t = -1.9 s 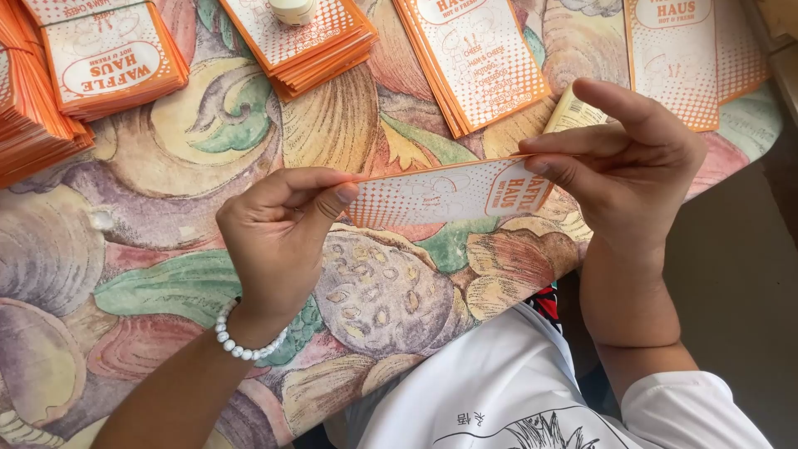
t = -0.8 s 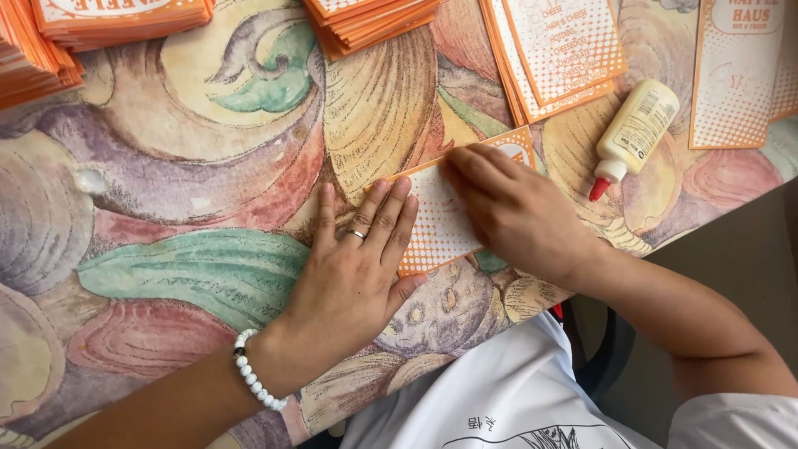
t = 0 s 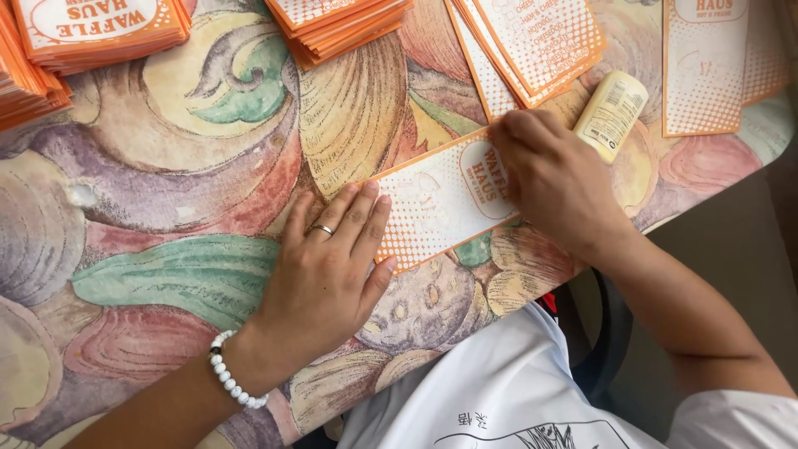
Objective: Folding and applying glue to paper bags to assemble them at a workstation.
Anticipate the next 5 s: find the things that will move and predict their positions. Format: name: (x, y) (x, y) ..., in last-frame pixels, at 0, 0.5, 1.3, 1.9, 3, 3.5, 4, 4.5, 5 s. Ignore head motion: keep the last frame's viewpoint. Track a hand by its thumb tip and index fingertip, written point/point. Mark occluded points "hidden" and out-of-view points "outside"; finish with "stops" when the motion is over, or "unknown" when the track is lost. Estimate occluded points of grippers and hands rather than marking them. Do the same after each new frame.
orange and white Waffle Haus paper bag: (436, 202) (527, 253) (730, 53) stops
glue bottle with red nozzle: (610, 117) (610, 117) (604, 115) (552, 198) (541, 194) (530, 171) (538, 176) (529, 178) (538, 196)
left hand: (396, 260)/(389, 200) (494, 346)/(492, 295) (492, 211)/(495, 200) (537, 217)/(548, 180) (530, 192)/(534, 172) (524, 204)/(539, 190) (524, 207)/(550, 196) (532, 202)/(555, 191) (543, 193)/(552, 184)
right hand: (516, 162)/(492, 133) (538, 306)/(596, 236) (594, 153)/(572, 121) (524, 214)/(516, 186) (542, 243)/(537, 159) (532, 212)/(541, 205) (545, 214)/(553, 219) (561, 203)/(565, 218) (551, 197)/(560, 209)

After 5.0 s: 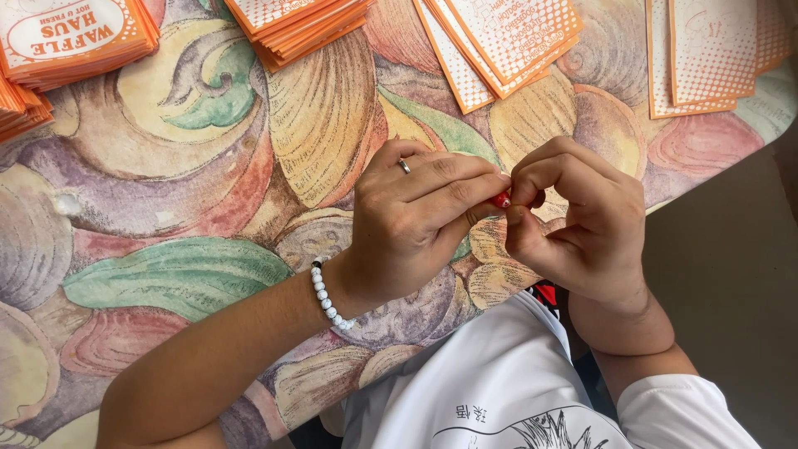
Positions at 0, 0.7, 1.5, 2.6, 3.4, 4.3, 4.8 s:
glue bottle with red nozzle: (486, 195) (495, 182) (475, 167) (441, 183) (412, 170) (426, 167) (420, 168)
left hand: (499, 191)/(506, 182) (514, 195)/(510, 178) (517, 206)/(508, 200) (510, 201)/(447, 171) (450, 174)/(424, 142) (452, 180)/(424, 138) (446, 180)/(416, 139)
right hand: (508, 194)/(521, 206) (511, 208)/(521, 190) (514, 211)/(538, 229) (547, 229)/(548, 222) (570, 167)/(573, 167) (561, 156)/(558, 145) (657, 175)/(679, 178)

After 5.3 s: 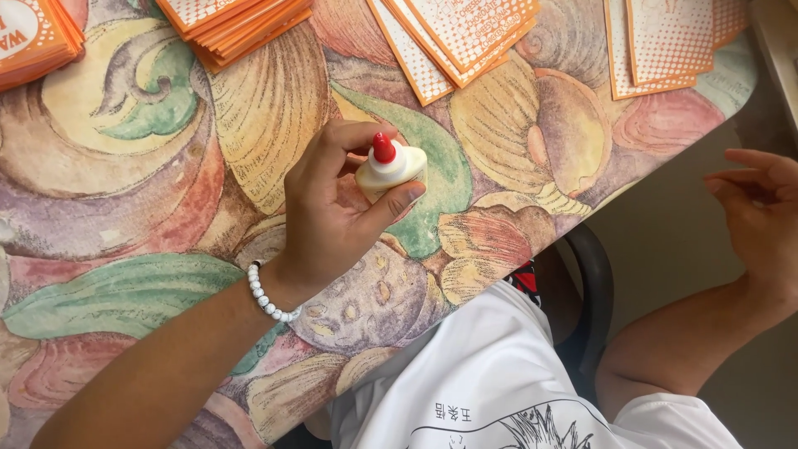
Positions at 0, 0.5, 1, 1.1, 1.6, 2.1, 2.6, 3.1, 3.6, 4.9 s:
glue bottle with red nozzle: (391, 171) (391, 174) (397, 162) (398, 160) (459, 204) (437, 166) (430, 168) (379, 205) (399, 235) (664, 95)
orange and white Waffle Haus paper bag: (471, 25) (471, 25) (471, 25) (471, 25) (471, 25) outside (404, 31) (416, 49) (415, 73) (409, 108)
left hand: (420, 183)/(388, 140) (422, 187)/(391, 147) (420, 173)/(379, 134) (422, 171)/(384, 131) (470, 217)/(469, 179) (460, 188)/(445, 146) (367, 89)/(364, 67) (385, 108)/(366, 58) (372, 108)/(387, 63) (405, 222)/(449, 145)
right hand: (713, 178)/(728, 154) (719, 163)/(728, 156) (725, 128)/(729, 107) (712, 134)/(722, 104) (515, 20)/outside outside (426, 128)/(432, 117) (411, 228)/(398, 183) (409, 239)/(368, 208) (618, 132)/(664, 81)

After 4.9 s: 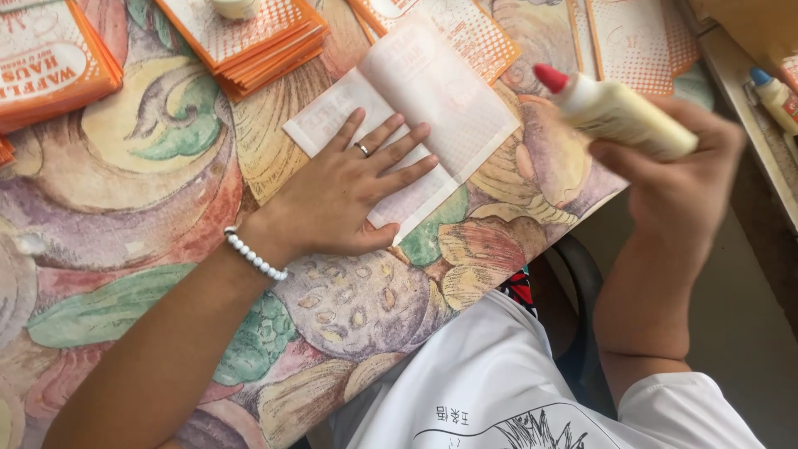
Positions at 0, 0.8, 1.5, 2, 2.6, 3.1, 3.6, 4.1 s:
glue bottle with red nozzle: (621, 116) (498, 204) (469, 211) (485, 205) stops
orange and white Waffle Haus paper bag: (401, 128) (386, 137) (370, 142) (361, 146) (354, 151) (352, 154) stops
right hand: (585, 148)/(621, 105) (507, 225)/(487, 175) (425, 232)/(442, 202) (442, 206)/(463, 187) (453, 206)/(478, 185) (446, 213)/(470, 188) (450, 209)/(472, 187) (452, 201)/(480, 181)

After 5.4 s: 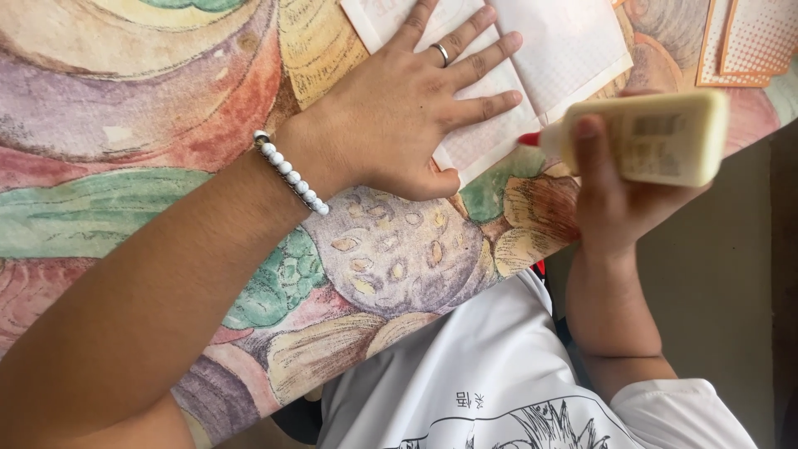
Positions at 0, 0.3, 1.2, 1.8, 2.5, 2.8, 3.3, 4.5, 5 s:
glue bottle with red nozzle: (636, 137) (667, 121) (726, 98) (730, 110) (556, 211) (552, 229) (568, 226) (669, 151) (676, 152)
orange and white Waffle Haus paper bag: (493, 56) (492, 53) (414, 100) (450, 67) (462, 70) (462, 70) (460, 72) (457, 76) (458, 68)
left hand: (458, 180)/(519, 96) (457, 184)/(518, 96) (424, 183)/(462, 123) (446, 189)/(482, 147) (465, 200)/(505, 127) stops
right hand: (590, 113)/(634, 109) (615, 96)/(654, 98) (749, 79)/(693, 71) (743, 91)/(693, 99) (504, 214)/(535, 184) (494, 224)/(532, 196) (510, 222)/(553, 191) (635, 127)/(748, 131) (638, 128)/(708, 123)

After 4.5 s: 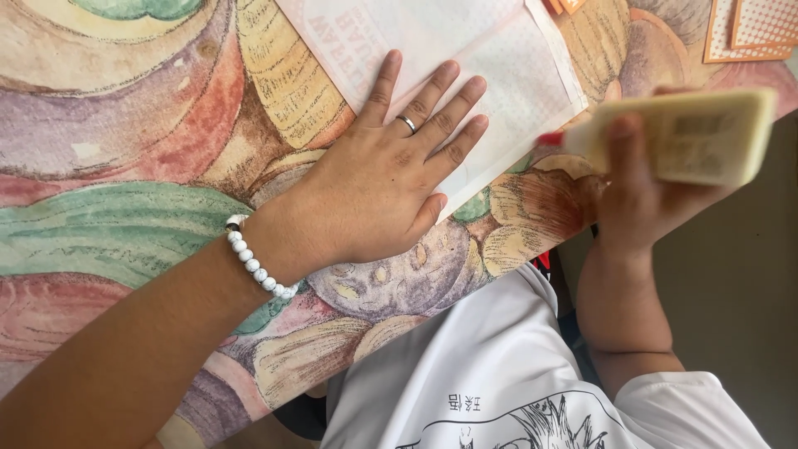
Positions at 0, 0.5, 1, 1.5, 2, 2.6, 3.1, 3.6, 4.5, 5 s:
glue bottle with red nozzle: (671, 137) (676, 139) (711, 109) (729, 74) (669, 79) (679, 67) stops
orange and white Waffle Haus paper bag: (434, 69) (433, 61) (433, 57) (435, 64) (423, 132) (429, 144) (439, 179) (484, 296) (514, 160) (574, 173)
left hand: (449, 199)/(489, 120) (446, 198)/(487, 120) (451, 199)/(491, 118) (445, 205)/(486, 128) (403, 215)/(441, 206) (415, 237)/(442, 213) (424, 244)/(452, 231) (472, 151)/(450, 136) (458, 158)/(482, 160) (525, 203)/(539, 155)
right hand: (633, 113)/(757, 113) (634, 114)/(712, 106) (679, 79)/(775, 76) (709, 67)/(683, 74) (604, 96)/(641, 57) (455, 172)/(464, 61) (501, 167)/(531, 13) (567, 236)/(513, 227) (575, 153)/outside (595, 178)/outside

